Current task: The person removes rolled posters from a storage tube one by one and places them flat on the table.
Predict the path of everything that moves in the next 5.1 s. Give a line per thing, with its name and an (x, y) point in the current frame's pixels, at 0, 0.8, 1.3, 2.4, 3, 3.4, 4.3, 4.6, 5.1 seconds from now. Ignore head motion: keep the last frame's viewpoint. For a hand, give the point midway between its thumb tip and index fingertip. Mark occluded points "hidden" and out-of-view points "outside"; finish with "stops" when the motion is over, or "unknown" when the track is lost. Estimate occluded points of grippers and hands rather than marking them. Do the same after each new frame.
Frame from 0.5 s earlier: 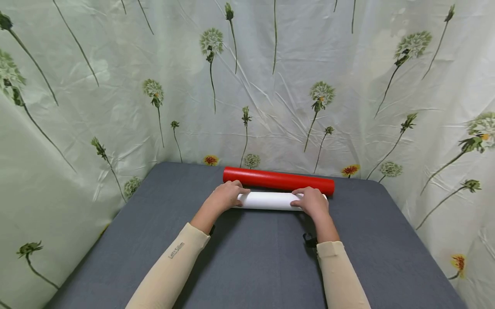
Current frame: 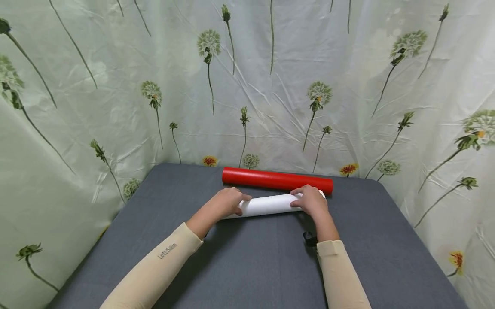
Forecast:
racing poster with white back: (270, 205) (269, 217) (272, 220) (268, 219) stops
left hand: (244, 209) (259, 228) (274, 231) (268, 218) (274, 219) (274, 224) (272, 223) stops
right hand: (290, 201) (285, 197) (279, 198) (275, 211) (276, 213) (278, 211) (282, 211) stops

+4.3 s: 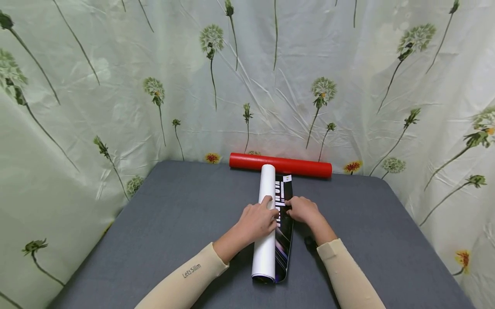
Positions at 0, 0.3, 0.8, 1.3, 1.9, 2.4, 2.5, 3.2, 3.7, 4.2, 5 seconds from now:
right hand: (285, 209) (286, 209) (288, 209) (289, 209) (292, 209) (294, 209) (295, 209) (298, 209) (300, 210) (304, 210) (309, 210)

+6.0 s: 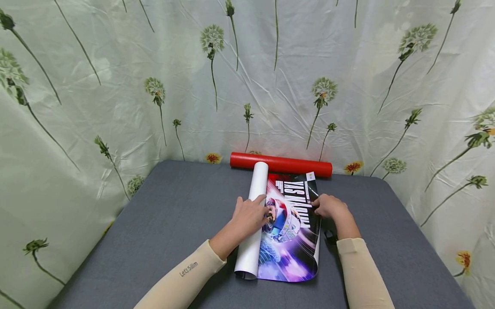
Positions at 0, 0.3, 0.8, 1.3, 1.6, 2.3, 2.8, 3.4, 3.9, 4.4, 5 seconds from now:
left hand: (265, 217) (266, 217) (264, 218) (262, 217) (262, 216) (258, 214) (257, 215) (255, 215) (250, 213) stops
right hand: (314, 210) (315, 210) (316, 210) (318, 210) (319, 210) (320, 210) (322, 210) (321, 212) (323, 217) (324, 217) (329, 217)

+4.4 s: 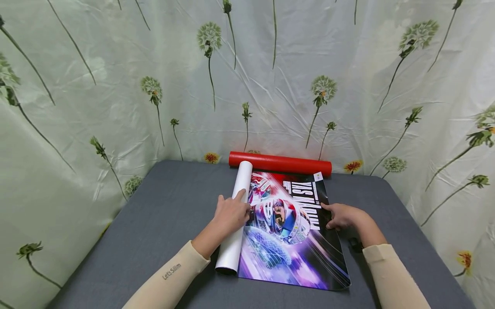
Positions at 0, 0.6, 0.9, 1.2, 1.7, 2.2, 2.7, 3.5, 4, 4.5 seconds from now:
left hand: (246, 213) (246, 215) (245, 215) (245, 214) (244, 212) (243, 213) (242, 213) (236, 215) (229, 213) (226, 212)
right hand: (324, 217) (328, 217) (329, 217) (332, 218) (337, 218) (340, 219) (342, 220) (345, 221) stops

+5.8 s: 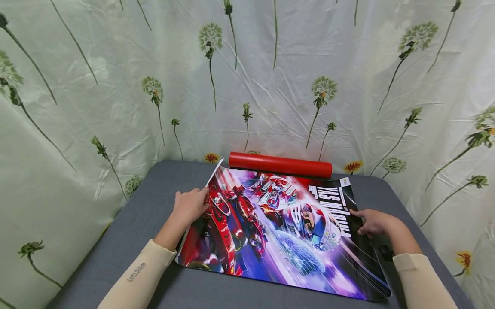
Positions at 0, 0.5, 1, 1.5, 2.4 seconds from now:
racing poster with white back: (276, 221) (274, 222) (272, 219) (272, 203) (272, 198)
left hand: (204, 202) (193, 203) (196, 200) (184, 185) (174, 168)
right hand: (354, 223) (354, 223) (351, 214) (369, 205) (385, 198)

